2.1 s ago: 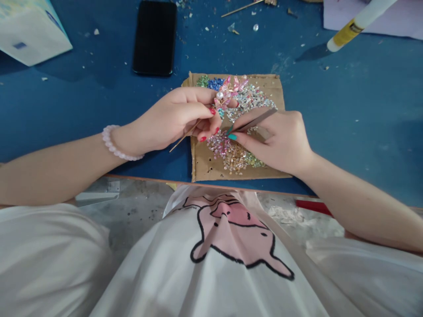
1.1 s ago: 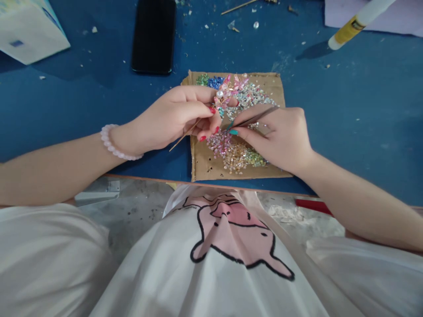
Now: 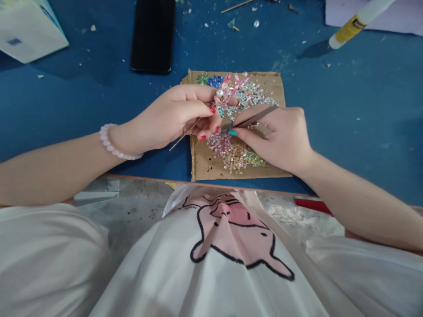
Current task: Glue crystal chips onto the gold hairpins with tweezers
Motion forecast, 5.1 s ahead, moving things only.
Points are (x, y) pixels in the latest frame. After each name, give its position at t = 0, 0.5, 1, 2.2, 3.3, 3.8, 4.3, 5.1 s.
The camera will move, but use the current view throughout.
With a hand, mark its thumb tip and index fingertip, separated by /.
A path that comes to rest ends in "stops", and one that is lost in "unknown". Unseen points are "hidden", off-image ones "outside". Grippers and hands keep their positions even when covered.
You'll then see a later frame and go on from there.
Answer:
metal tweezers: (252, 119) (253, 121) (259, 122) (257, 122) (260, 118) (260, 125) (259, 128) (254, 135)
left hand: (212, 114)/(216, 122) (212, 115)/(216, 123) (211, 114)/(215, 122) (212, 113)/(233, 112) (213, 114)/(236, 110) (212, 114)/(234, 111) stops
right hand: (232, 128)/(229, 128) (231, 130)/(228, 130) (238, 132)/(236, 133) (237, 131)/(236, 135) (241, 129)/(239, 132) (239, 133)/(237, 137) (238, 136)/(238, 142) (235, 142)/(233, 148)

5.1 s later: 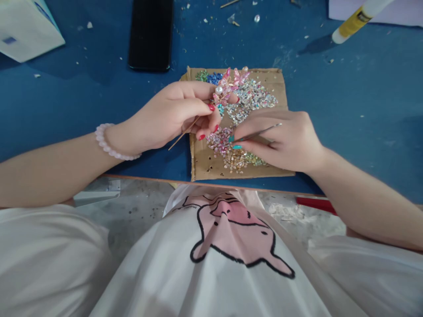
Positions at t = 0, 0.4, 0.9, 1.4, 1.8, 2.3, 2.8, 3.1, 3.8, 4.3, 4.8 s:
metal tweezers: (254, 134) (254, 133) (251, 135) (252, 135) (256, 137) (247, 150) stops
right hand: (236, 141)/(233, 147) (236, 141)/(233, 147) (232, 141)/(228, 147) (233, 141)/(229, 148) (233, 147)/(231, 151) (229, 159)/(228, 162) (229, 156)/(227, 160) (229, 161)/(227, 161) stops

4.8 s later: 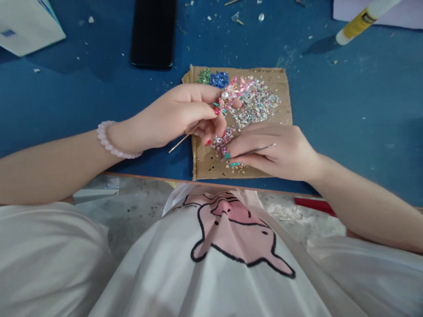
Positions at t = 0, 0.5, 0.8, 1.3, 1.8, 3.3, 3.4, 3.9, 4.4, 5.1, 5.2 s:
left hand: (215, 115)/(240, 111) (216, 115)/(241, 110) (217, 115)/(241, 110) (216, 116)/(241, 110) (217, 116)/(242, 110) (217, 115)/(241, 109) (217, 115)/(241, 109) (217, 115)/(241, 110) (217, 116)/(237, 114) (218, 117)/(221, 124) (218, 117)/(222, 124)

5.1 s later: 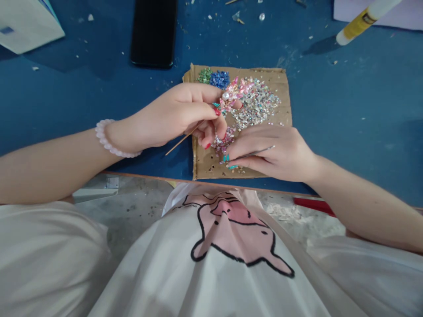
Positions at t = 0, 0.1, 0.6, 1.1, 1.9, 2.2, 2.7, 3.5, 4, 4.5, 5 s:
gold hairpin with pink flower ornament: (222, 102) (222, 102) (222, 102) (222, 103) (222, 102) (222, 115) (215, 142) (229, 131) stops
metal tweezers: (249, 155) (249, 155) (249, 159) (249, 159) (254, 157) (270, 152) (303, 141) (307, 131) (301, 134) stops
left hand: (219, 117)/(222, 123) (218, 117)/(222, 124) (218, 116)/(239, 112) (217, 116)/(240, 113) (217, 117)/(228, 120) (215, 129)/(225, 134) (220, 155)/(233, 158) (234, 139)/(253, 139) (235, 139)/(256, 138) (233, 143)/(255, 139) (232, 138)/(257, 138)
right hand: (229, 163)/(228, 163) (230, 164)/(228, 162) (230, 166)/(230, 165) (229, 166)/(229, 165) (232, 164)/(232, 163) (240, 158)/(240, 161) (249, 147)/(251, 153) (256, 133)/(251, 141) (254, 135)/(251, 140) stops

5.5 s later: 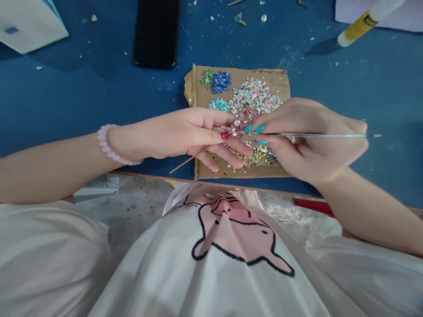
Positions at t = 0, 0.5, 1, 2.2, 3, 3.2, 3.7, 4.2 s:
gold hairpin with pink flower ornament: (231, 130) (230, 131) (231, 132) (230, 132) (226, 111) (225, 103) (222, 101) (222, 101)
metal tweezers: (306, 135) (301, 135) (300, 136) (294, 137) (335, 116) (320, 107) (312, 109) (311, 108)
left hand: (235, 140)/(257, 138) (229, 139)/(256, 138) (230, 140)/(255, 139) (235, 145)/(254, 141) (231, 124)/(246, 117) (227, 115)/(237, 113) (225, 112)/(233, 117) (228, 111)/(236, 114)
right hand: (258, 135)/(252, 141) (256, 134)/(250, 141) (254, 134)/(252, 141) (252, 136)/(248, 144) (276, 127)/(272, 123) (274, 122)/(268, 115) (271, 120)/(265, 116) (270, 119)/(264, 118)

